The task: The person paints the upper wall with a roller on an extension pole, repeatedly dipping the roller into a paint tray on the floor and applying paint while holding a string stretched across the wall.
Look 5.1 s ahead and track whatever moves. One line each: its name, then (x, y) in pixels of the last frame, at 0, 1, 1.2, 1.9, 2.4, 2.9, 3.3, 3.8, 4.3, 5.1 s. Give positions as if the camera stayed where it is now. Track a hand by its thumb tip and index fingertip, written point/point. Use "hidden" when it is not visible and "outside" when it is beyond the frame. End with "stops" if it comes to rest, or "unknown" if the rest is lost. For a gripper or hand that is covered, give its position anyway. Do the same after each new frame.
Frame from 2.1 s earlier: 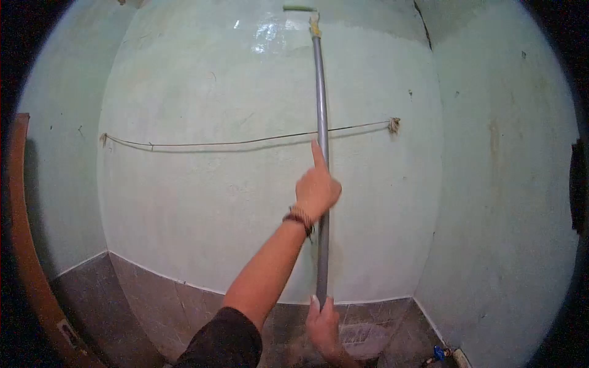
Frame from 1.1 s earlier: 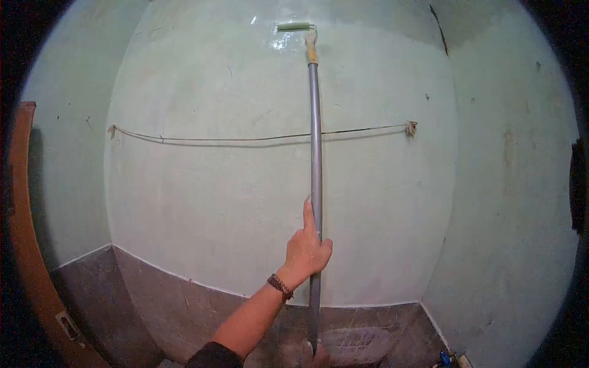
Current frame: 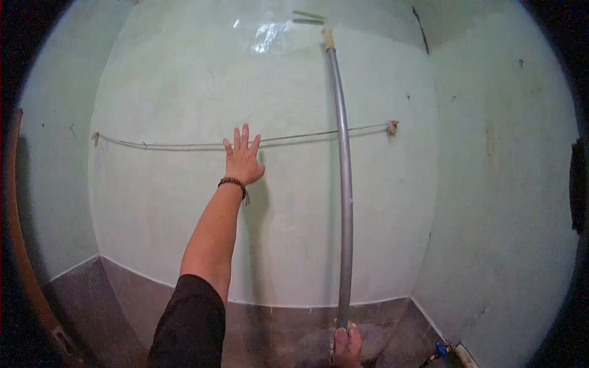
paint roller on gray extension pole: (346, 166) (348, 166) (347, 170) (342, 115) (342, 140) (347, 63) (345, 120) (352, 77) (358, 164) (355, 175)
right hand: (338, 332)/(342, 323) (338, 333)/(347, 315) (342, 337)/(353, 320) (341, 219)/(360, 200) (328, 260)/(349, 243) (349, 128)/(365, 120) (336, 222)/(355, 207) (355, 143)/(371, 131) (345, 305)/(364, 289) (336, 317)/(352, 306)

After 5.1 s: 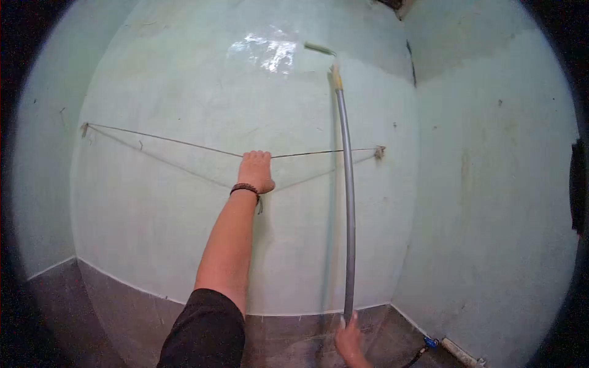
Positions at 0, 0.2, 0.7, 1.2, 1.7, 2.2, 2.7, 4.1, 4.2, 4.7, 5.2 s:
paint roller on gray extension pole: (350, 189) (351, 166) (348, 164) (345, 75) (332, 129) (329, 145) (349, 103) (356, 66) (358, 71) (355, 97) (373, 175)
right hand: (340, 319)/(353, 306) (344, 282)/(359, 269) (339, 281)/(355, 269) (346, 134)/(357, 132) (317, 216)/(334, 212) (310, 242)/(328, 239) (341, 182)/(354, 179) (357, 115)/(367, 117) (362, 132)/(372, 125) (358, 175)/(369, 164) (374, 300)/(387, 286)

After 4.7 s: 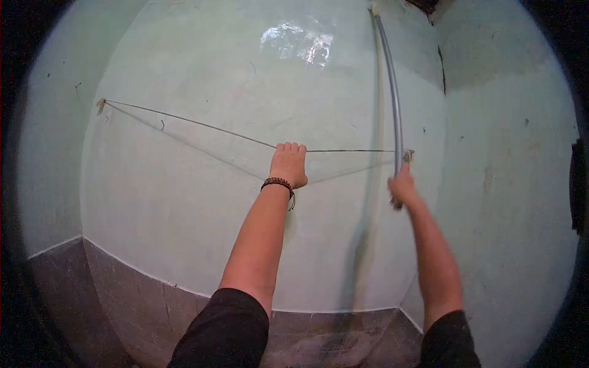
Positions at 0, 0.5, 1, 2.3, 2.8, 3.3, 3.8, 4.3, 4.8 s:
paint roller on gray extension pole: (395, 99) (402, 179) (384, 66) (344, 67) (371, 191) (346, 93) (338, 197) (332, 224) (330, 234)
left hand: (298, 173)/(299, 153) (297, 175)/(298, 153) (297, 174)/(298, 153) (298, 176)/(299, 156) (297, 174)/(299, 155) (297, 173)/(298, 154) (303, 164)/(301, 155) (341, 187)/(328, 177) (339, 211)/(329, 199)
right hand: (392, 179)/(403, 169) (391, 305)/(405, 291) (389, 129)/(395, 125) (344, 134)/(354, 127) (361, 349)/(379, 337) (352, 172)/(359, 164) (336, 342)/(346, 335) outside outside

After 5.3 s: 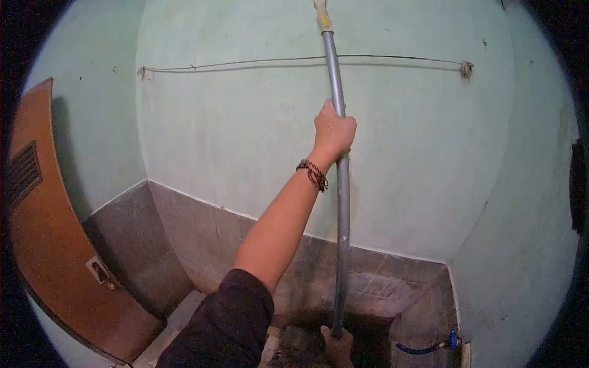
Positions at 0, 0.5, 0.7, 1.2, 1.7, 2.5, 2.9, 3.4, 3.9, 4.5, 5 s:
paint roller on gray extension pole: (343, 161) (335, 165) (335, 200) (311, 202) (266, 233) (293, 305) (267, 323) (268, 345) (269, 366) (268, 347) (284, 331)
pale square paint tray: hidden hidden (215, 365) (215, 365) (215, 365) (215, 365) (215, 365) (215, 365) outside outside (232, 356)
left hand: (347, 125)/(341, 118) (336, 136)/(330, 129) (337, 208)/(332, 198) (319, 216)/(306, 207) (306, 240)/(294, 243) (309, 294)/(306, 297) (303, 303)/(299, 311) (299, 325)/(298, 327) (292, 346)/(293, 350) (290, 331)/(284, 338) (309, 317)/(306, 322)
right hand: (324, 327)/(332, 320) (325, 327)/(328, 331) (320, 351)/(325, 356) (308, 343)/(314, 343) (354, 322)/(356, 318) (358, 275)/(356, 272) (313, 304)/(309, 303) (317, 327)/(307, 327) (308, 346)/(297, 343) (306, 331)/(304, 332) (324, 317)/(320, 318)

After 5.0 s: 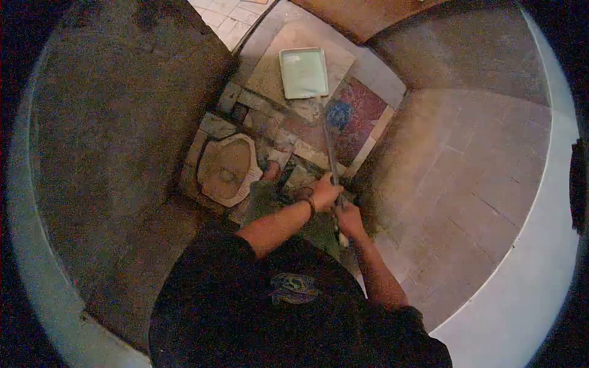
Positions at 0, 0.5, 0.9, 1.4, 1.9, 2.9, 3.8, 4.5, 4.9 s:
paint roller on gray extension pole: (329, 149) (310, 129) (311, 127) (334, 158) (353, 109) (341, 143) (346, 128) (336, 111) (331, 111)
left hand: (341, 187)/(336, 178) (328, 166)/(324, 162) (323, 161)/(317, 159) (335, 188)/(332, 181) (345, 140)/(339, 139) (325, 177)/(325, 164) (325, 150)/(321, 146) (312, 141)/(310, 138) (307, 132)/(309, 134)
right hand: (335, 207)/(335, 200) (321, 185)/(325, 176) (317, 179)/(319, 170) (336, 212)/(342, 201) (355, 139)/(360, 134) (350, 200)/(355, 189) (349, 176)/(356, 167) (343, 152)/(347, 146) (333, 161)/(336, 160)

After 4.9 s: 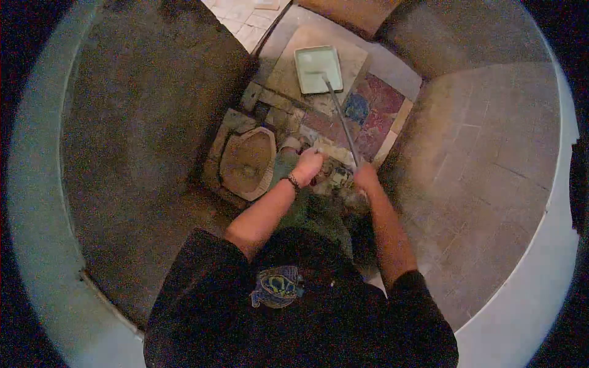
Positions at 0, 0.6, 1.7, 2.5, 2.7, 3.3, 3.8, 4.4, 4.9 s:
paint roller on gray extension pole: (344, 124) (369, 167) hidden hidden hidden hidden hidden hidden hidden
right hand: (355, 174)/(358, 173) (383, 249)/(376, 232) (457, 344)/(456, 338) outside outside unknown

